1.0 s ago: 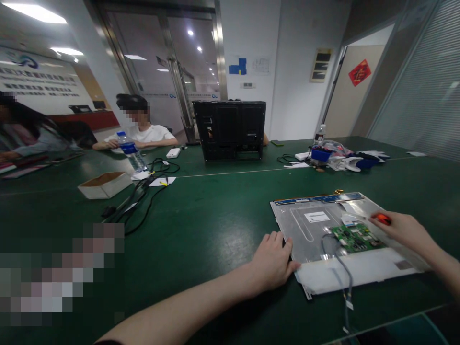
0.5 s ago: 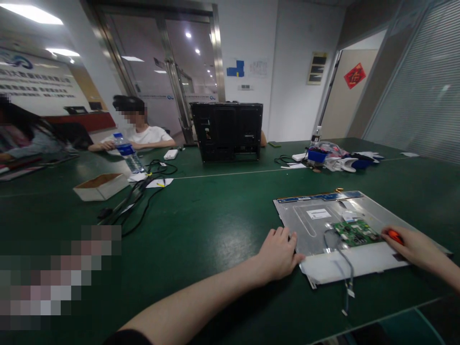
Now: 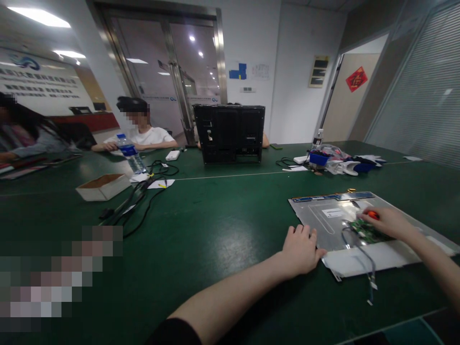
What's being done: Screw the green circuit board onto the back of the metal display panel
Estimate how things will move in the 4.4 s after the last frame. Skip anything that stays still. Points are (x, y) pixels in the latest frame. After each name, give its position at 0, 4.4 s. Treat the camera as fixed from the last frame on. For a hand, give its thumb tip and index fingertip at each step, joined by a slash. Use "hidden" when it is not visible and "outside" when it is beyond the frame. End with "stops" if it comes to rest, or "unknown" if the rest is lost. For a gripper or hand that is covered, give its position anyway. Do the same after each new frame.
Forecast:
metal display panel: (363, 233) (401, 201)
orange and black screwdriver: (372, 215) (387, 215)
left hand: (328, 249)/(314, 231) (310, 341)/(310, 328)
right hand: (357, 213)/(365, 220) (385, 213)/(390, 224)

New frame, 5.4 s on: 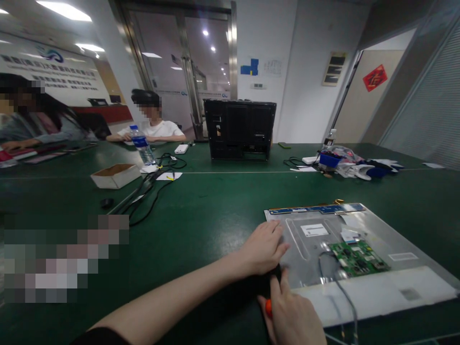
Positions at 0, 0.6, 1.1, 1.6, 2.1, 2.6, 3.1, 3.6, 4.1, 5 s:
metal display panel: (349, 259) (294, 275) (252, 277) (234, 276) stops
orange and black screwdriver: (270, 309) (281, 294) (295, 275) (294, 222) (290, 231) (308, 236) (278, 244) (277, 244) (276, 242) (229, 237)
small black screw: hidden (249, 259) (249, 259) (249, 259) (232, 261) (215, 263) (196, 266) (198, 267) (215, 245) (213, 241)
left hand: (288, 246)/(284, 229) (249, 246)/(246, 227) (218, 250)/(221, 229) (198, 244)/(202, 231) (207, 260)/(203, 262) (206, 277)/(221, 259) (191, 274)/(198, 266) (197, 270)/(197, 273) (213, 245)/(215, 249) (211, 244)/(211, 248)

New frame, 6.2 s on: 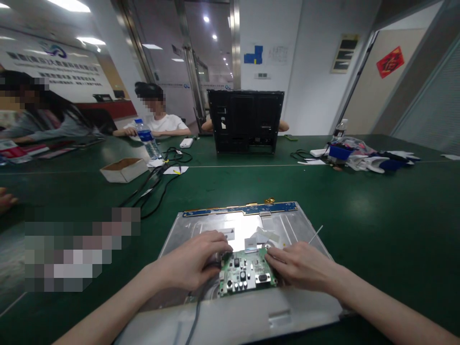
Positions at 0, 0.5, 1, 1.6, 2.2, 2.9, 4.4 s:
green circuit board: (247, 271) (247, 248) (247, 265) (248, 271) stops
orange and black screwdriver: (296, 253) (288, 254) (291, 252) (291, 259) (287, 259) (293, 251) (300, 241)
left hand: (216, 271)/(232, 260) (225, 252)/(224, 265) (222, 263)/(231, 257) (222, 272)/(230, 257) (224, 267)/(230, 257) (224, 270)/(230, 258) (216, 235)/(217, 239)
right hand: (275, 269)/(267, 260) (273, 250)/(267, 254) (278, 258)/(266, 256) (277, 293)/(263, 250) (274, 279)/(262, 250) (276, 262)/(266, 241) (296, 216)/(285, 228)

